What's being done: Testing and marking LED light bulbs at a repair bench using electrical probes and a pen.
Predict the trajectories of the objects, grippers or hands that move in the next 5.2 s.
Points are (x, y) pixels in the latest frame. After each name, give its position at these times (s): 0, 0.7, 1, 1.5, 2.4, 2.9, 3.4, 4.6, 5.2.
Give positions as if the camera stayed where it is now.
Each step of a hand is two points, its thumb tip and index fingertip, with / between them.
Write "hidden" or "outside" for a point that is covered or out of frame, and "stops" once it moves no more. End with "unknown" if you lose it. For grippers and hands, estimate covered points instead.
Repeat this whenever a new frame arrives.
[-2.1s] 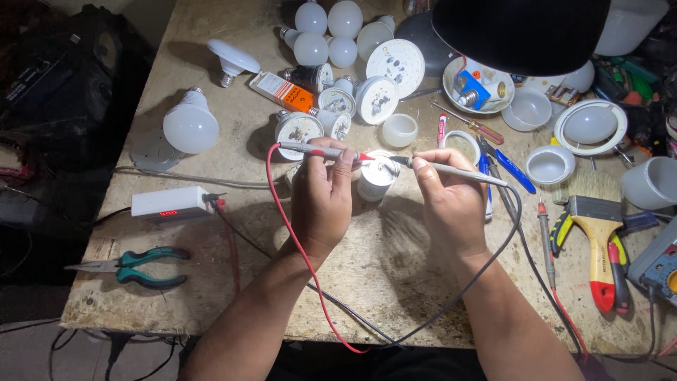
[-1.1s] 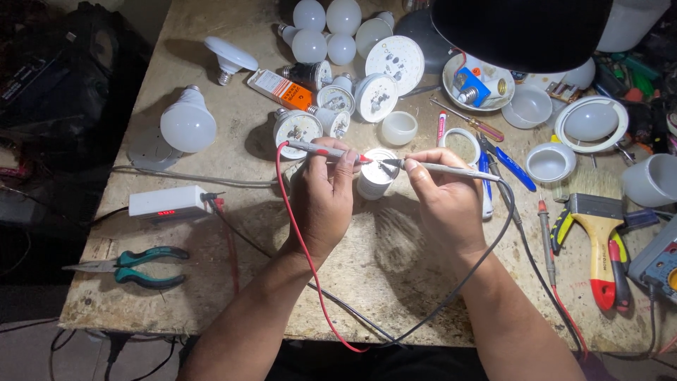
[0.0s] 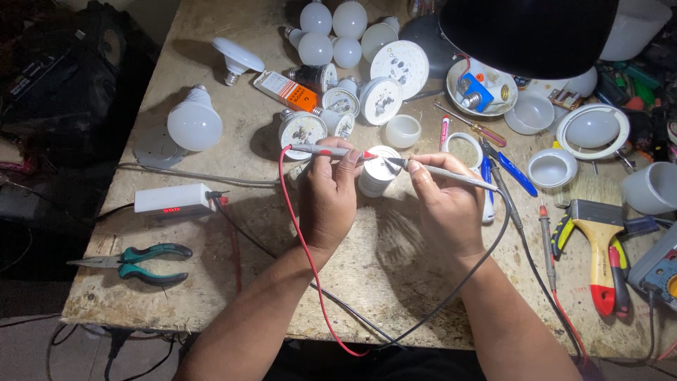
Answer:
red and grey test probe: (332, 151) (327, 150) (329, 151) (332, 152) (328, 151) (330, 150) (324, 148) (345, 163) (345, 164)
black and grey test probe: (442, 173) (441, 170) (442, 171) (442, 170) (399, 189) stops
blue-handled flush cutters: (499, 166) (499, 166) (499, 166) (499, 166) (499, 166) (490, 164) (507, 136) (399, 165) (401, 164)
left hand: (357, 147)/(352, 149) (352, 146)/(348, 148) (351, 146)/(348, 148) (355, 150)/(350, 152) (352, 147)/(346, 149) (350, 148)/(345, 152) (344, 147)/(342, 148) (392, 188)/(352, 161) (387, 184)/(353, 161)
right hand: (413, 165)/(411, 160) (414, 163)/(413, 158) (413, 163)/(413, 159) (413, 163)/(412, 159) (519, 175)/(521, 176) (509, 166)/(515, 160) (502, 149)/(531, 102) (417, 170)/(404, 137) (429, 171)/(410, 137)

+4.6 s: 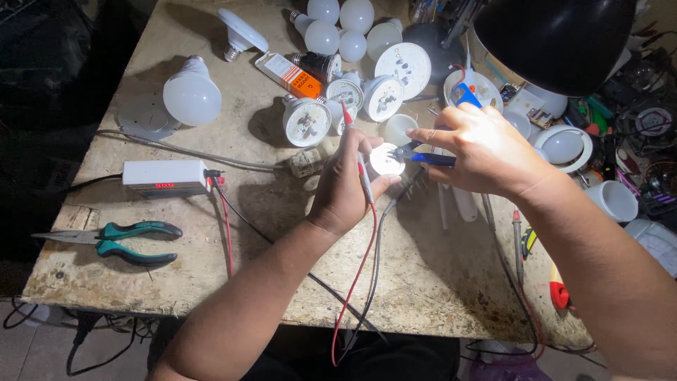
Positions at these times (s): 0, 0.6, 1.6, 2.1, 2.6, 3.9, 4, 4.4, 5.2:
red and grey test probe: (358, 153) (357, 154) (367, 159) (363, 158) (365, 162) (372, 166) stops
small white LED bulb without dome: (386, 162) (386, 162) (394, 169) (392, 167) (394, 172) (398, 177) stops
blue-handled flush cutters: (425, 158) (423, 157) (431, 168) (423, 171) (422, 182) (428, 185) (423, 182) (417, 182) (419, 186)
left hand: (398, 182)/(366, 152) (396, 177)/(367, 152) (399, 186)/(377, 159) (398, 184)/(371, 158) (408, 194)/(376, 170) (407, 200)/(384, 178) stops
right hand: (421, 167)/(412, 135) (431, 170)/(417, 135) (432, 181)/(422, 143) (426, 182)/(422, 147) (419, 198)/(420, 159) (420, 203)/(442, 211) (417, 202)/(440, 210) (415, 202)/(440, 211) (424, 203)/(447, 208)

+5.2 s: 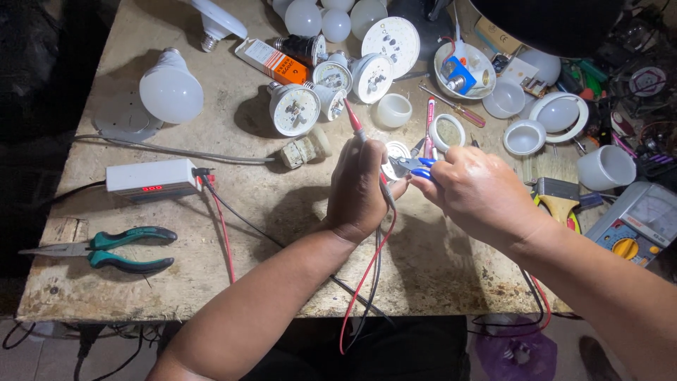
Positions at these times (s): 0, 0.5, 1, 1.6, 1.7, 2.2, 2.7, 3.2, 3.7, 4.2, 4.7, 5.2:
red and grey test probe: (368, 151) (368, 149) (372, 152) (374, 149) (376, 150) (375, 159) (356, 136) (381, 183) (338, 126) (332, 118) (337, 129) (336, 119)
black and grey test probe: (417, 147) (417, 147) (417, 147) (417, 147) (417, 147) (417, 147) (417, 147) (466, 121) (522, 91) (466, 110) (450, 125) (455, 126)
small white LED bulb without dome: (395, 161) (396, 158) (397, 158) (401, 158) (401, 160) (406, 157) (387, 142) (443, 187) (380, 122) (379, 139) stops
blue-handled flush cutters: (419, 166) (429, 156) (438, 149) (443, 150) (444, 151) (504, 171) (527, 188) stops
left hand: (407, 181)/(383, 162) (405, 179)/(382, 160) (399, 179)/(382, 158) (401, 179)/(382, 158) (402, 181)/(384, 158) (402, 178)/(388, 152) (389, 166)/(366, 139) (438, 207)/(396, 191) (384, 148)/(348, 128) (355, 114)/(344, 92) (359, 111)/(364, 93) (363, 118)/(361, 122)
right hand: (422, 183)/(445, 186) (427, 174)/(452, 171) (436, 167)/(459, 163) (434, 168)/(461, 165) (434, 169)/(460, 166) (489, 186)/(511, 192) (458, 185)/(471, 175) (413, 191)/(424, 187) (502, 101)/(510, 97) (440, 107)/(444, 93) (424, 120)/(420, 122) (424, 121)/(420, 123)

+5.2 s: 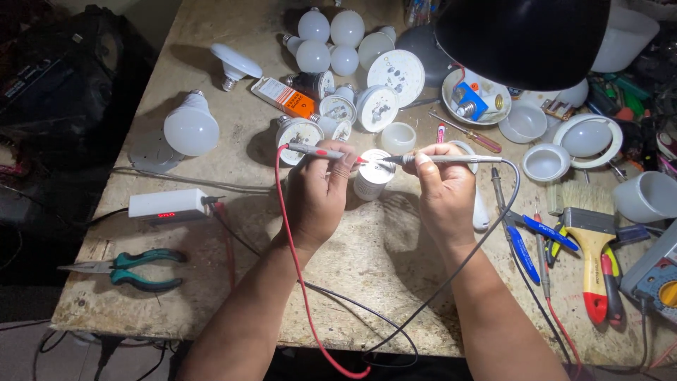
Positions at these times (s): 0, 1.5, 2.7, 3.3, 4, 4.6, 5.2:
red and grey test probe: (326, 153) (340, 153) (330, 159) (331, 157) (327, 155) (332, 158) (336, 158)

